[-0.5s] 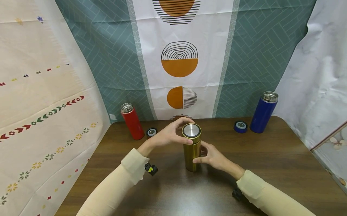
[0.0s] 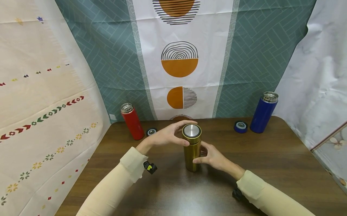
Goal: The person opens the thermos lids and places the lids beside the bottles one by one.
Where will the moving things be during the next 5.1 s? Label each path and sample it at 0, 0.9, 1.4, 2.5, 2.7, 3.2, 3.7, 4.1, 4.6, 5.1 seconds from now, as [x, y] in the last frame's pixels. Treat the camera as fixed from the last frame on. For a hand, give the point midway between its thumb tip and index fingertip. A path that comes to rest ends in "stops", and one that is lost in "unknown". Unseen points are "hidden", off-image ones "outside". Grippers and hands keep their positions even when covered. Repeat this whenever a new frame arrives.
gold thermos bottle: [191, 154] [192, 155] [192, 154] [196, 147] [200, 144] [211, 139] [220, 135] [230, 131] [238, 129] [251, 126]
gold thermos lid: [191, 133] [191, 132] [187, 125] [177, 117] [179, 120] [185, 123] [195, 125] [203, 126] [212, 127] [221, 128]
left hand: [192, 133] [192, 132] [190, 124] [176, 115] [177, 118] [183, 120] [191, 123] [199, 124] [207, 127] [219, 126]
right hand: [190, 152] [190, 151] [190, 151] [194, 146] [198, 143] [209, 139] [219, 136] [228, 131] [237, 130] [249, 128]

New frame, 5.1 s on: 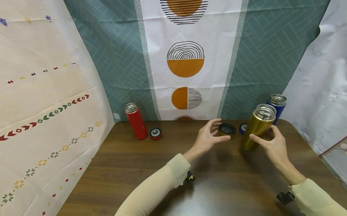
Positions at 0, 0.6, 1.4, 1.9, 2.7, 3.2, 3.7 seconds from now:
gold thermos bottle: [258, 128] [275, 128] [283, 131] [289, 134] stops
gold thermos lid: [227, 130] [235, 135] [249, 139] [258, 140] [258, 145] stops
left hand: [224, 128] [236, 135] [250, 138] [259, 139] [258, 145] [259, 146] [258, 140]
right hand: [256, 130] [271, 130] [280, 132] [287, 131] [285, 130] [285, 131] [295, 131]

